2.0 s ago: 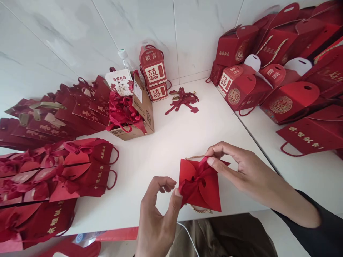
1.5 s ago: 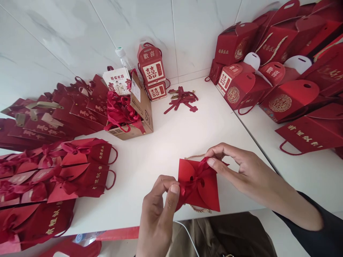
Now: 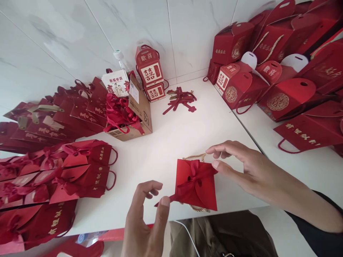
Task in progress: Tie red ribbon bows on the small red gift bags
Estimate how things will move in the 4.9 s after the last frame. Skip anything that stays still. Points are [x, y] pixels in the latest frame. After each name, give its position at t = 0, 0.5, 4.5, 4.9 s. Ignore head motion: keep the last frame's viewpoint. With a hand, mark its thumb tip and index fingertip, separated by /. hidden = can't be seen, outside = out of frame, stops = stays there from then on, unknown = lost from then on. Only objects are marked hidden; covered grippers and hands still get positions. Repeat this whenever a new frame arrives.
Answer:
red gift box with gold cord handles: [196, 185] [197, 184] hidden [63, 222]
left hand: [167, 191]/[164, 191] [180, 184]/[182, 193] [153, 155]/[137, 151] [147, 154]/[139, 148]
right hand: [211, 161]/[206, 156] [201, 161]/[203, 168] [278, 190]/[229, 197] [211, 145]/[209, 150]

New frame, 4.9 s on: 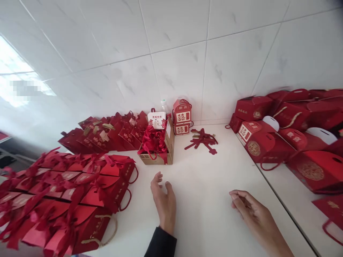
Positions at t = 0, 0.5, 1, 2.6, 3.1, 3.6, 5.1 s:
red gift box with red cord handles: [265, 146] [265, 146] [265, 146] [208, 200] [194, 211] [197, 212] [194, 217]
red satin ribbon: hidden [148, 148] [114, 107] [279, 232] [219, 226] [218, 231] [209, 246]
left hand: [166, 184]/[161, 176] [147, 146]/[141, 145] [117, 111]/[123, 116] [201, 218]/[195, 177] [187, 215]/[196, 204] [193, 211]/[201, 204] [180, 215]/[175, 198]
right hand: [233, 196]/[231, 201] [229, 199]/[225, 200] [231, 197]/[224, 200] [308, 215]/[318, 249] [219, 213]/[235, 241] [214, 211]/[230, 220] [183, 203]/[184, 215]

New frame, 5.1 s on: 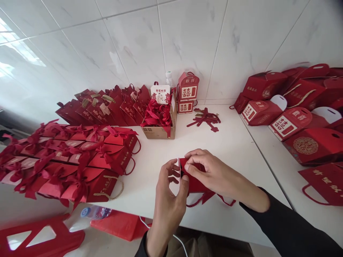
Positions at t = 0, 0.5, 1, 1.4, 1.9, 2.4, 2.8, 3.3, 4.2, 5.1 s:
red gift box with red cord handles: [194, 177] [194, 177] [193, 178] [195, 178] [198, 175] [203, 176] [211, 176] [225, 188] [227, 189] [220, 186]
red satin ribbon: [208, 195] [208, 195] [208, 196] [209, 197] [173, 175] [198, 170] [206, 169] [224, 174] [224, 178] [214, 182]
left hand: [183, 174]/[178, 162] [183, 175]/[178, 162] [183, 174]/[178, 162] [179, 170]/[183, 174] [124, 181]/[130, 180] [176, 163]/[185, 163] [194, 160]/[197, 163] [227, 180]/[231, 181] [215, 173]/[231, 173] [206, 188]/[209, 189]
right hand: [186, 165]/[186, 174] [186, 165]/[188, 176] [187, 166]/[189, 175] [185, 166]/[185, 173] [207, 182]/[203, 153] [223, 175]/[217, 175] [230, 169]/[227, 178] [220, 177]/[213, 171] [222, 171]/[213, 173] [244, 186]/[255, 197]

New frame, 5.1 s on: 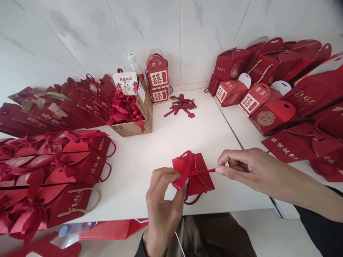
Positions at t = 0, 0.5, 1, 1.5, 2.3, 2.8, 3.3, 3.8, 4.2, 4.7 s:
red gift box with red cord handles: [194, 175] [193, 179] [193, 179] [195, 181] [194, 182] [193, 182] [193, 181] [193, 181] [194, 184] [194, 185]
left hand: [181, 180]/[183, 181] [171, 185]/[173, 174] [156, 180]/[168, 175] [186, 171]/[187, 177] [187, 173]/[192, 171] [181, 165]/[186, 173] [172, 173]/[178, 168] [181, 167]/[189, 167] [192, 179]/[198, 185] [189, 165]/[193, 187]
right hand: [215, 170]/[225, 177] [210, 172]/[206, 168] [212, 168]/[211, 173] [204, 174]/[198, 172] [199, 170]/[189, 162] [204, 168]/[195, 166] [200, 166]/[192, 168] [199, 166]/[193, 168] [196, 168]/[191, 169] [198, 165]/[195, 169]

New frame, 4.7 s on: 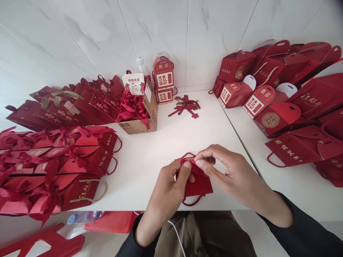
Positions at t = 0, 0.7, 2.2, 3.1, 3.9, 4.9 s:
red gift box with red cord handles: [195, 178] [193, 174] stops
red satin ribbon: [193, 166] [193, 171] [191, 173] [192, 171] [189, 174] [189, 174]
left hand: [191, 160]/[194, 181] [193, 170]/[193, 166] [184, 174]/[187, 172] [169, 181]/[176, 180] [166, 187]/[167, 180] [168, 195]/[170, 200]
right hand: [199, 160]/[196, 164] [201, 171]/[195, 170] [193, 166]/[195, 175] [204, 159]/[206, 166] [205, 158]/[203, 157] [208, 154]/[207, 160]

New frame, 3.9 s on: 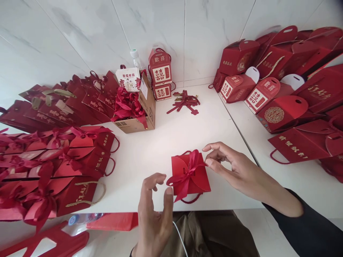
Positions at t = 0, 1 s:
left hand: [165, 189]/[166, 182] [167, 197]/[170, 203]

